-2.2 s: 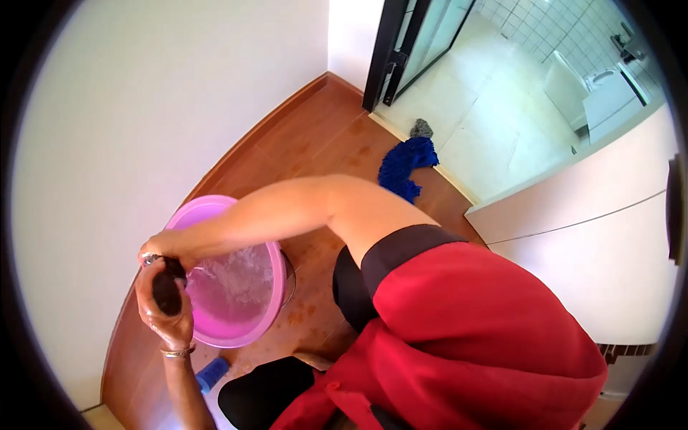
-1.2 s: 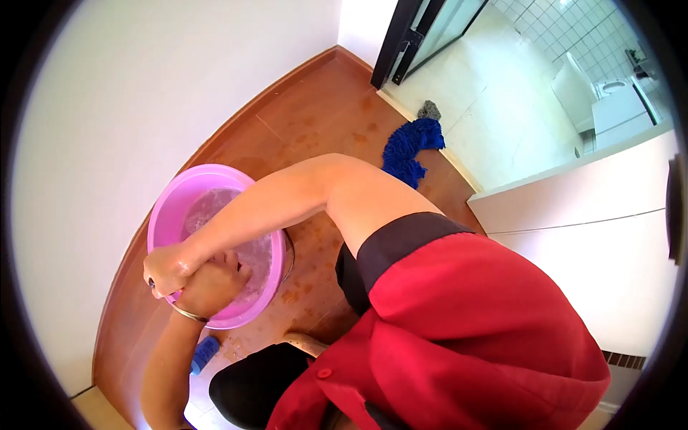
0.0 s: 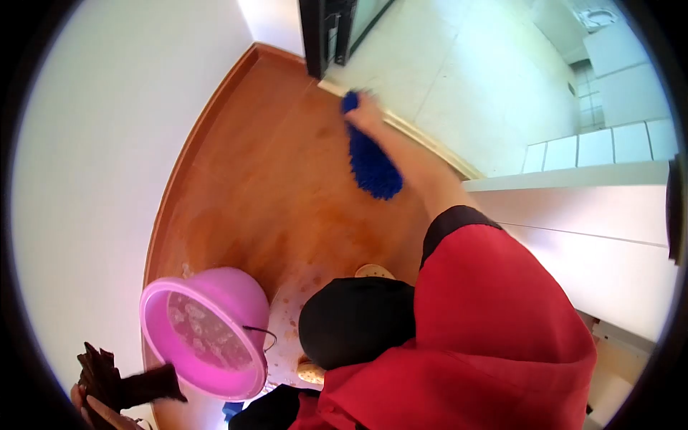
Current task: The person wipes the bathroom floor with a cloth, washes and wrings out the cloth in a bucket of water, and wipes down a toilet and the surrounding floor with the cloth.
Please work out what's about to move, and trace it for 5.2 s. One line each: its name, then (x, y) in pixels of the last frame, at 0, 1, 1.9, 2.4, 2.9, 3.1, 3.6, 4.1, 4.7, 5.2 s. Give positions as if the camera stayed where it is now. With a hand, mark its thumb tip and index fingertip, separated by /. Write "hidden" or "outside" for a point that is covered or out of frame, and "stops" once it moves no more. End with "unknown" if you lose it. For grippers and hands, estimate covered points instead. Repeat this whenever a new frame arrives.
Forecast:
dark brown cloth: (120, 384) (94, 320) hidden hidden hidden hidden hidden hidden hidden hidden
blue shaggy mop pad: (370, 156) (309, 223) stops
grey steel wool scrubber: (365, 97) (216, 240) stops
white door with black handle: (591, 247) (643, 300) hidden hidden hidden hidden hidden hidden hidden hidden
right hand: (347, 113)/(357, 95) (517, 249)/(524, 240) (454, 424)/(461, 406) unknown

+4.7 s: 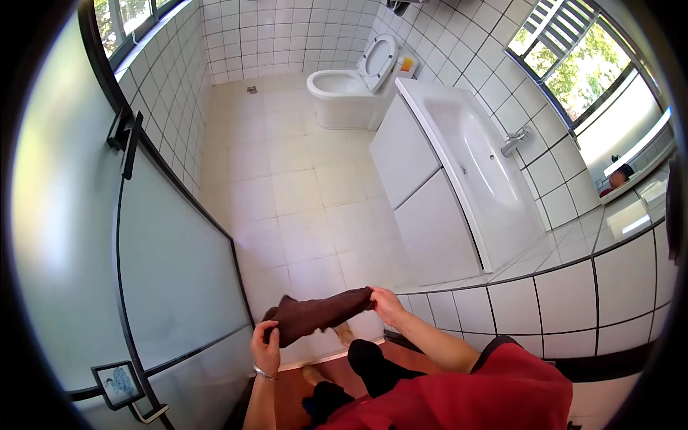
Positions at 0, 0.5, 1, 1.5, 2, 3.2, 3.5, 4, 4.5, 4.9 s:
dark brown cloth: (317, 313) (319, 302) (306, 239) (295, 236) stops
white toilet lid and seat: (378, 61) (378, 61) (378, 61) (378, 61) (378, 61) (378, 61) (378, 61) (378, 55) (346, 72) (345, 68)
left hand: (275, 329)/(275, 324) (274, 329)/(273, 320) (271, 270)/(269, 264) (267, 323)/(262, 319) (241, 247)/(240, 247) (291, 91)/(292, 92) (374, 58)/(376, 57) (394, 49)/(394, 45) (349, 59)/(349, 53) (350, 56)/(349, 49)
right hand: (370, 295)/(359, 293) (368, 277)/(365, 278) (356, 226)/(354, 229) (389, 238)/(390, 229) (408, 101)/(406, 94) (406, 94)/(402, 84) (403, 92)/(399, 84) (406, 58)/(406, 54) (401, 58)/(407, 55) (398, 59)/(401, 56)

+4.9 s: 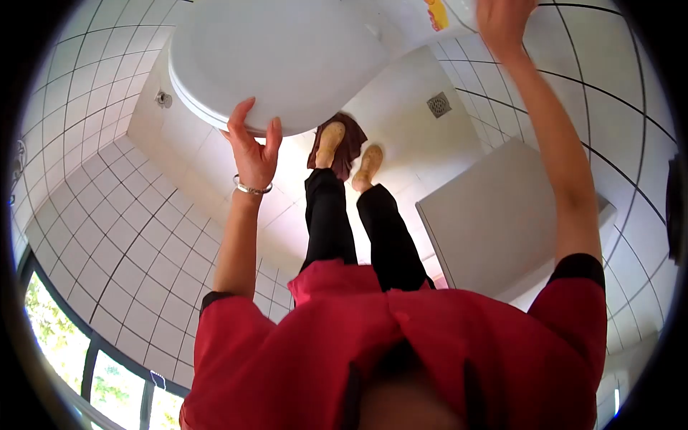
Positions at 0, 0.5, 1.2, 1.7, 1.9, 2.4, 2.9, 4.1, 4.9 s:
dark brown cloth: (345, 145) (334, 155) (320, 158) (288, 9) outside (347, 18) (331, 0) (287, 105) (423, 79)
white toilet lid and seat: (274, 59) (259, 100) (286, 75) (277, 94) (284, 88) (283, 87) (277, 87) (274, 85) (278, 78)
left hand: (275, 123)/(248, 103) (251, 160)/(229, 146) (228, 151)/(225, 142) (228, 151)/(224, 139) (226, 151)/(221, 137) (223, 152)/(219, 141) (221, 153)/(218, 141) (220, 152)/(214, 142) (218, 151)/(213, 142)
right hand: (461, 4)/outside (352, 155)/(352, 149) (332, 183)/(329, 168) (258, 20)/(272, 4) outside (335, 6)/(344, 10) outside (267, 145)/(265, 126) (462, 69)/(456, 65)

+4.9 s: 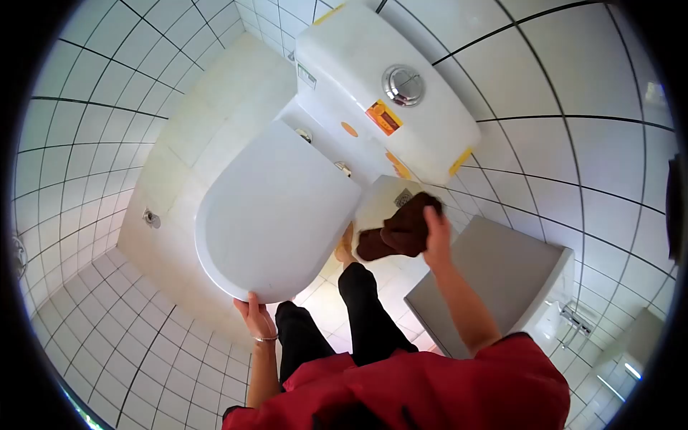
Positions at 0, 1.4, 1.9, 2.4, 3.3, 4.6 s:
dark brown cloth: (403, 228) (392, 146) (367, 85) (350, 104) (447, 161) (363, 173)
white toilet lid and seat: (274, 212) (271, 217) (268, 218) (269, 220) (268, 218) (263, 225)
right hand: (429, 208)/(423, 201) (427, 90)/(434, 82) (372, 23)/(391, 20) (303, 82)/(288, 58) (486, 126)/(477, 119) (349, 167)/(350, 164)

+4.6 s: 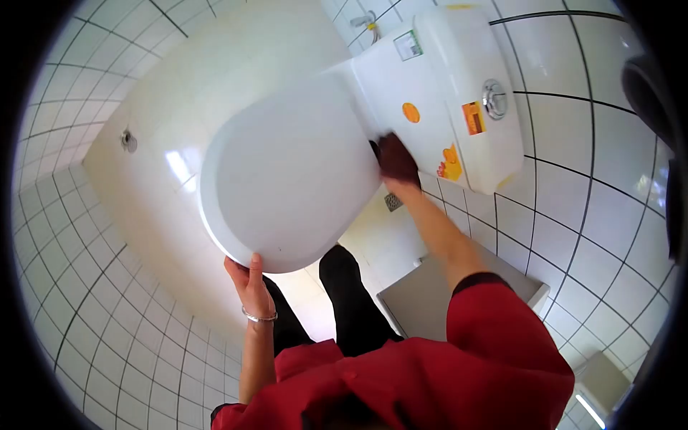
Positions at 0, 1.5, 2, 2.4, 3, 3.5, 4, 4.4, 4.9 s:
dark brown cloth: (397, 159) (356, 148) (270, 244) (311, 199) (375, 139) (533, 165) (514, 137) (466, 11) (478, 125)
white toilet lid and seat: (288, 177) (281, 179) (280, 175) (280, 177) (285, 172) (291, 173) (293, 171) (293, 175) (339, 162)
left hand: (255, 255)/(242, 243) (253, 254)/(239, 243) (230, 253)/(238, 237) (272, 254)/(229, 242) (275, 257)/(236, 242) (281, 257)/(241, 243) (280, 260)/(235, 248) (298, 271)/(246, 254) (385, 258)/(330, 225)
right hand: (385, 149)/(386, 147) (377, 135)/(370, 128) (297, 255)/(297, 238) (310, 233)/(315, 214) (376, 151)/(384, 151) (518, 179)/(523, 170) (515, 112)/(524, 113) outside/(453, 2) (478, 175)/(472, 161)

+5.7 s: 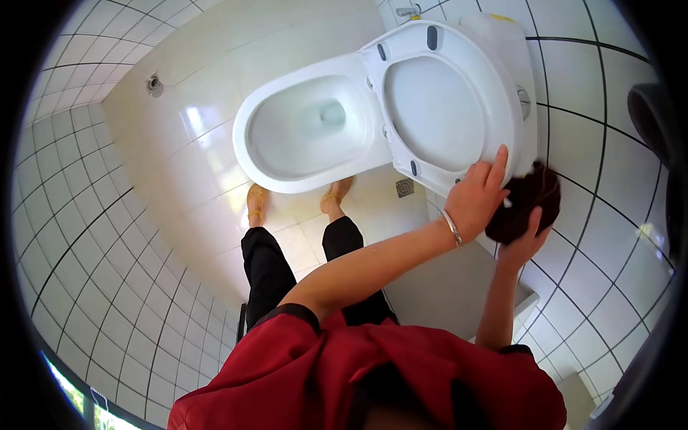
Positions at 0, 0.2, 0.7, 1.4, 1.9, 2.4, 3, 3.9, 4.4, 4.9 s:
dark brown cloth: (523, 204) (523, 165) (505, 71) (503, 175) (362, 246) (348, 220) (344, 216) (384, 151) (391, 177) (416, 154)
left hand: (499, 192)/(501, 147) (481, 209)/(497, 173) (458, 205)/(491, 185) (269, 244)/(275, 233) (251, 199)/(248, 183) (271, 160)/(261, 147) (262, 155)/(262, 143) (258, 166)/(257, 155) (251, 162)/(252, 150) (247, 159)/(245, 145)
right hand: (538, 208)/(544, 194) (510, 180)/(524, 171) (510, 83)/(520, 58) (496, 176)/(528, 186) (373, 240)/(377, 234) (358, 223)/(363, 220) (335, 215)/(352, 220) (387, 140)/(394, 139) (406, 178)/(413, 178) (408, 148)/(412, 141)

